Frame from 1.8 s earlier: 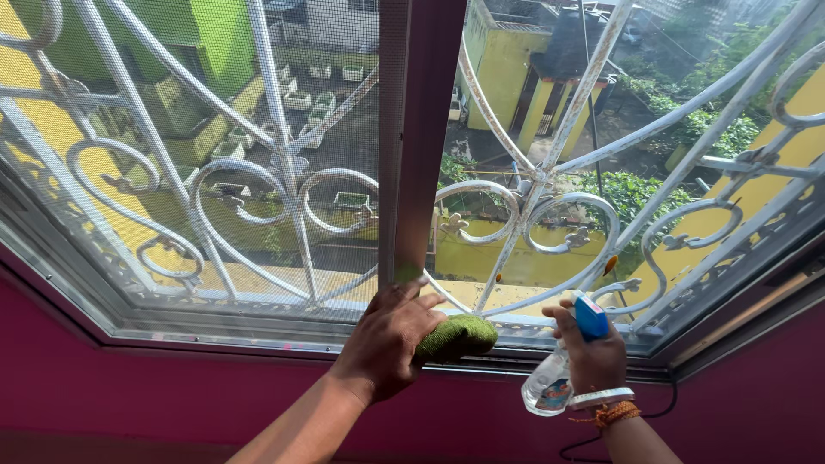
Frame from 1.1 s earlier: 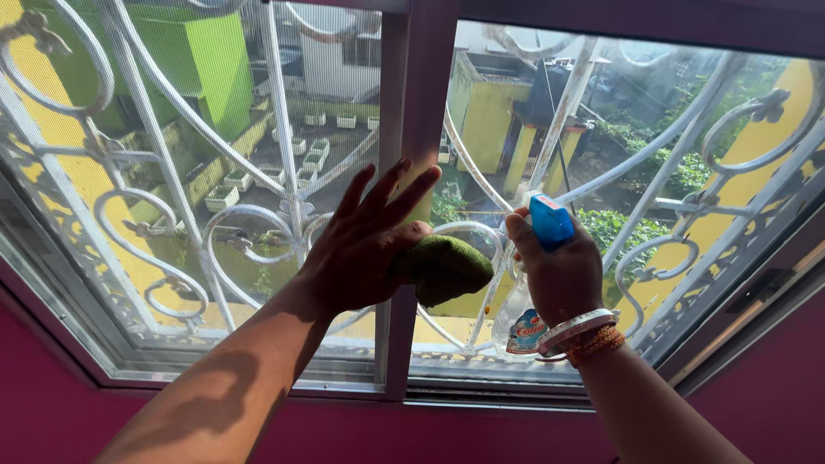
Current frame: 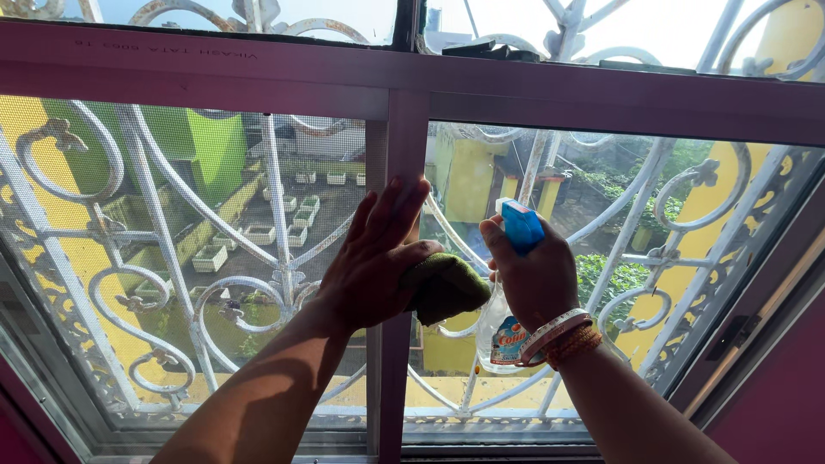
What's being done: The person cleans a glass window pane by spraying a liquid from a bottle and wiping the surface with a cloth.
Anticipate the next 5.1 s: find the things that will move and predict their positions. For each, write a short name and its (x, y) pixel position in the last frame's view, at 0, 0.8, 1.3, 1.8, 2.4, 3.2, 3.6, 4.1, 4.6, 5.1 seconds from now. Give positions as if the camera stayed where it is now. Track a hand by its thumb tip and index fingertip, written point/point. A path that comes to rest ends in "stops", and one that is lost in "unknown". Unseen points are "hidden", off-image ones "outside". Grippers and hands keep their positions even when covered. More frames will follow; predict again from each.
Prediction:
clear spray bottle with blue nozzle: (511, 291) (501, 315) (508, 340) (529, 333) (525, 332) (532, 372) (534, 369) (540, 381) (579, 357) (604, 346)
green cloth: (446, 286) (437, 305) (442, 325) (461, 317) (470, 322) (474, 355) (467, 357) (466, 359) (483, 342) (483, 337)
left hand: (437, 271)/(437, 251) (425, 286)/(421, 274) (428, 305)/(428, 296) (443, 299)/(443, 289) (454, 305)/(448, 298) (466, 339)/(453, 329) (456, 339)/(450, 329) (461, 345)/(449, 332) (478, 327)/(460, 317) (479, 319)/(460, 307)
right hand: (486, 224)/(494, 227) (468, 258)/(479, 264) (480, 279)/(488, 283) (507, 276)/(514, 282) (507, 282)/(514, 286) (515, 320)/(520, 316) (517, 320)/(520, 320) (524, 333)/(528, 329) (565, 306)/(570, 307) (590, 290)/(595, 293)

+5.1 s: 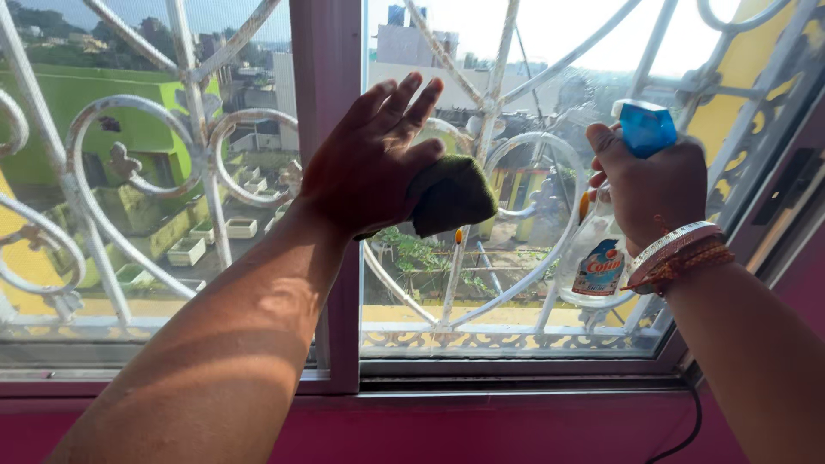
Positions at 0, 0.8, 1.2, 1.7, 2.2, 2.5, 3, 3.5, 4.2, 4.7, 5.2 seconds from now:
clear spray bottle with blue nozzle: (611, 213) (675, 205) (719, 210) (765, 214) (763, 225) (662, 227) (516, 235) (505, 264) (447, 345) (438, 338) (426, 350)
green cloth: (452, 195) (452, 191) (451, 193) (454, 191) (456, 189) (456, 192) (457, 191) (460, 193) (465, 194) (465, 195) (472, 192)
left hand: (446, 162)/(421, 156) (448, 162)/(425, 152) (446, 163)/(423, 151) (445, 161)/(423, 151) (449, 160)/(422, 147) (444, 163)/(427, 154) (446, 157)/(441, 141) (448, 162)/(439, 149) (455, 163)/(447, 144) (452, 165)/(448, 146) (453, 161)/(432, 144)
right hand: (592, 131)/(599, 143) (660, 119)/(661, 130) (710, 118)/(711, 136) (763, 123)/(764, 140) (754, 136)/(753, 156) (636, 136)/(635, 151) (489, 152)/(492, 166) (508, 183)/(506, 180) (441, 307)/(454, 288) (416, 328)/(451, 295) (471, 276)/(515, 241)

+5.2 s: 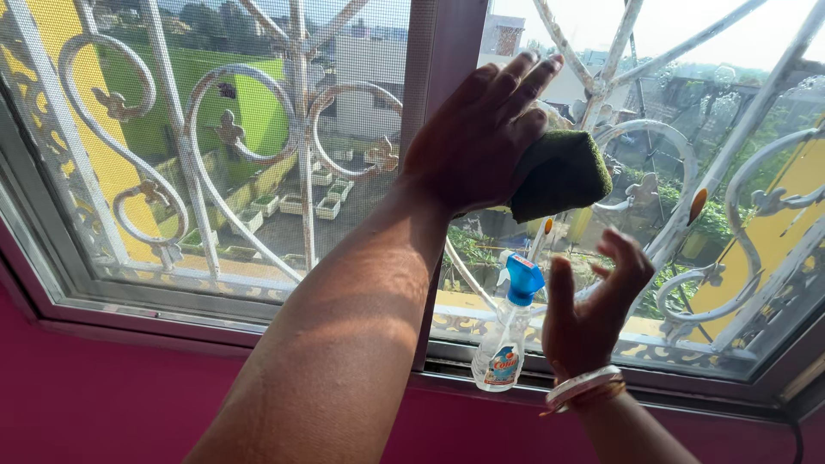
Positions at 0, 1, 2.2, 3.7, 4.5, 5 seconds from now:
green cloth: (562, 174) (516, 71) (574, 17) (631, 12) (640, 66) (622, 145)
left hand: (547, 138)/(523, 122) (463, 78)/(447, 5) (492, 105)/(447, 10) (462, 99)/outside (472, 82)/outside (476, 84)/(454, 1)
right hand: (551, 263)/(603, 230) (483, 119)/(485, 78) (543, 71)/outside (597, 57)/outside (593, 104)/(648, 16) (592, 176)/(631, 105)

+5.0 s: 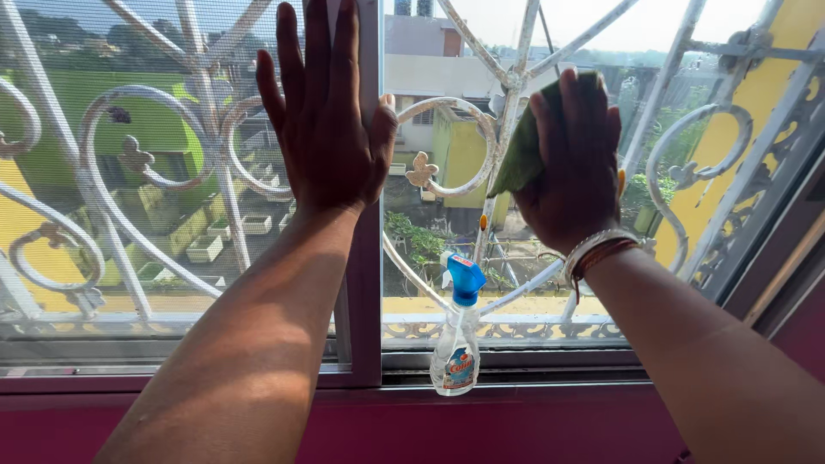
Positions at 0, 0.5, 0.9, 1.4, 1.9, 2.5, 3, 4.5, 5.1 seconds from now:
green cloth: (539, 135) (553, 51) (545, 136) (568, 55) (573, 124) (592, 138) (629, 46) (642, 137) (660, 65)
left hand: (384, 91)/(345, 9) (380, 93)/(344, 7) (378, 93)/(340, 9) (378, 90)/(343, 0) (377, 96)/(341, 1) (380, 87)/(341, 10) (380, 98)/(342, 11) (503, 116)/(479, 19) (500, 117)/(476, 22)
right hand: (517, 168)/(540, 96) (531, 74)/outside (525, 174)/(548, 98) (543, 89)/(587, 7) (552, 154)/(582, 77) (564, 165)/(607, 96) (612, 76)/outside (614, 158)/(661, 90) (626, 94)/(697, 20)

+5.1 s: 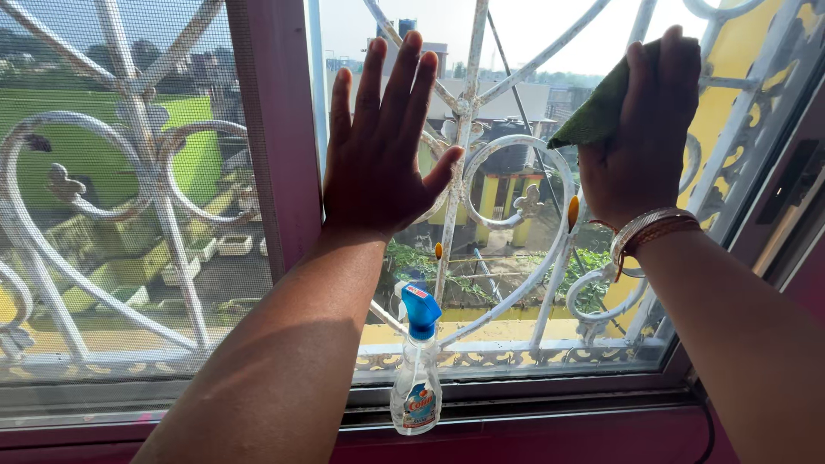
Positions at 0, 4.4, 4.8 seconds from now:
green cloth: (612, 98) (664, 172) (693, 107)
left hand: (456, 146)/(426, 53) (451, 138)/(422, 80) (449, 140)/(423, 72)
right hand: (582, 125)/(643, 56) (646, 185)/(692, 136) (687, 119)/(707, 96)

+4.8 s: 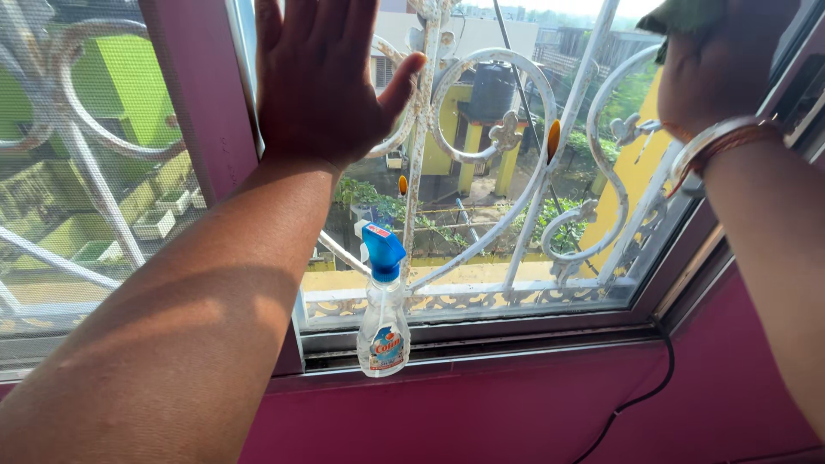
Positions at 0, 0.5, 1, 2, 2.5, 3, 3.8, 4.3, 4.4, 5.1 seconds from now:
green cloth: (686, 15) (709, 37) (703, 92) (758, 61) (763, 82) (743, 62) (713, 30) (633, 152) (642, 102) (601, 114)
right hand: (678, 31)/(702, 3) (691, 62)/outside (690, 104)/(743, 50) (762, 76)/(785, 12) (752, 105)/(806, 37) unknown

